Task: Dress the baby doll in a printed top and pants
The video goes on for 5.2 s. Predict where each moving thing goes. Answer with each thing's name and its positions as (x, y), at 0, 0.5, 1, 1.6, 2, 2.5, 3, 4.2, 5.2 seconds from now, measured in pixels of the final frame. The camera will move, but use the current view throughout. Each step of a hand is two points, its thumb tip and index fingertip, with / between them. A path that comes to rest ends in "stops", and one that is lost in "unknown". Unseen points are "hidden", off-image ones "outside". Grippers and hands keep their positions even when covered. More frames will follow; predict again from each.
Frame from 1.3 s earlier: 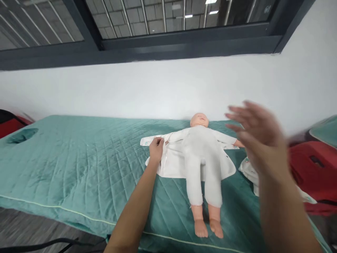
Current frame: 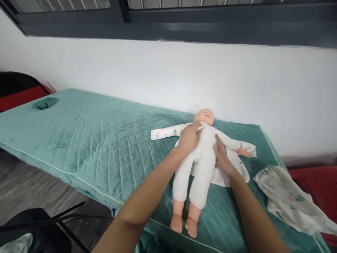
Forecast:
printed baby top: (185, 136) (189, 143) (189, 146) stops
left hand: (200, 130)/(201, 128) (204, 170)/(211, 166) (179, 165)/(182, 165) (179, 166)/(181, 171) (179, 167)/(181, 171) (179, 167)/(181, 171) (179, 166)/(181, 171) (178, 166)/(180, 171) (166, 149)/(166, 139)

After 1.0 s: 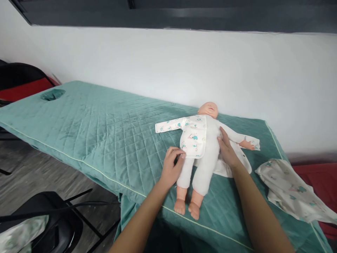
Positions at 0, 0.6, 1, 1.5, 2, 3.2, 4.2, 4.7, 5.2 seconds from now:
left hand: (183, 155)/(186, 154) (183, 156)/(185, 160) (183, 156)/(185, 161) (183, 156)/(185, 160) (183, 156)/(185, 160) (183, 155)/(184, 160) (170, 140)/(170, 131) (159, 126)/(164, 119) (157, 124)/(161, 118)

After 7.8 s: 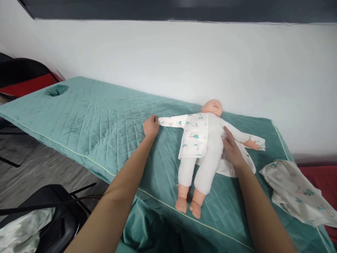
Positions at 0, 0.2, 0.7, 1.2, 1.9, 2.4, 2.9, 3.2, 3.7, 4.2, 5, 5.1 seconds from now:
baby doll: (203, 147) (203, 147) (203, 147) (200, 134) (200, 149) (198, 153) (198, 131) (201, 133) (202, 132) (204, 137) (209, 150) (209, 150)
printed baby top: (195, 136) (195, 136) (197, 131) (197, 131) (227, 153) (227, 153) (237, 150) (253, 153) (239, 148) (230, 141) (216, 139) (212, 139)
left hand: (155, 119)/(157, 117) (155, 118)/(157, 117) (167, 115)/(172, 111) (243, 140)/(246, 140) (241, 133)/(246, 131) (240, 134)/(245, 134) (237, 138)/(238, 137) (252, 142)/(241, 140) (235, 138)/(240, 132) unknown
right hand: (221, 136)/(223, 126) (221, 136)/(223, 126) (221, 136)/(223, 126) (220, 142)/(217, 130) (238, 140)/(233, 139) (246, 140)/(251, 144) (284, 137)/(272, 143) (306, 140)/(285, 140) (260, 137)/(248, 126) (244, 146)/(235, 130) (244, 139)/(243, 131) (227, 139)/(228, 131)

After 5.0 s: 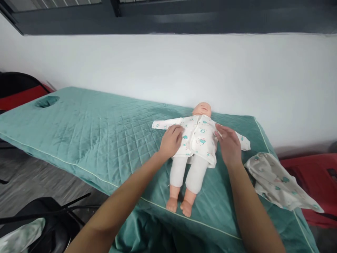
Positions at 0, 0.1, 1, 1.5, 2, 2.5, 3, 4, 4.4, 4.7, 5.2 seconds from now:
baby doll: (194, 148) (194, 148) (194, 148) (194, 148) (194, 148) (194, 148) (194, 148) (193, 146) (193, 141) stops
left hand: (180, 134)/(186, 130) (173, 146)/(178, 142) (174, 158)/(176, 155) (171, 158)/(172, 157) (173, 156)/(173, 157) (170, 151)/(171, 159) (175, 141)/(176, 138) (181, 126)/(186, 125) (180, 123)/(184, 122) (164, 118)/(168, 117) (151, 119)/(153, 115)
right hand: (222, 135)/(221, 128) (208, 137)/(209, 129) (214, 163)/(216, 159) (219, 166)/(222, 158) (200, 156)/(197, 143) (226, 146)/(221, 144) (229, 138)/(226, 137) (219, 135)/(214, 131) (218, 132)/(213, 129) (225, 135)/(225, 135) (240, 139)/(242, 136)

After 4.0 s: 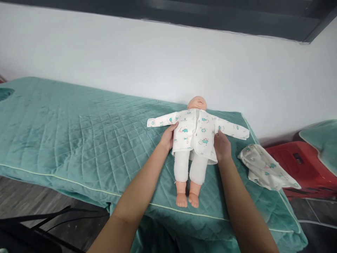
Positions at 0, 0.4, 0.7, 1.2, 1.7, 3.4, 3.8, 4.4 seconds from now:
printed baby pants: (265, 168) (265, 168) (265, 168) (265, 168) (265, 168) (265, 168) (264, 167) (249, 217)
left hand: (180, 123)/(184, 122) (178, 120)/(182, 119) (161, 115)/(165, 114) (146, 116)/(148, 112) (153, 120)/(151, 115) (158, 138)/(157, 143) (169, 149)/(175, 146) (176, 167)/(179, 163)
right hand: (218, 130)/(213, 127) (215, 128)/(211, 125) (221, 130)/(222, 130) (234, 134)/(235, 131) (208, 141)/(217, 128) (228, 172)/(230, 166) (272, 179)/(280, 174) (286, 196)/(285, 202)

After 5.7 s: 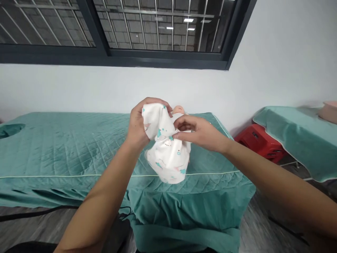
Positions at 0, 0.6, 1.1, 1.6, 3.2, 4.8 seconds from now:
printed baby pants: (166, 144) (165, 138) (175, 140) (176, 145) (183, 148) (181, 163)
left hand: (167, 115)/(167, 108) (138, 106)/(151, 105) (167, 120)/(162, 121) (182, 137)/(178, 138) (183, 141)/(186, 138) (191, 154)/(191, 154)
right hand: (173, 137)/(173, 129) (174, 123)/(185, 120) (178, 138)/(181, 137) (181, 126)/(189, 127) (188, 125)/(178, 130) unknown

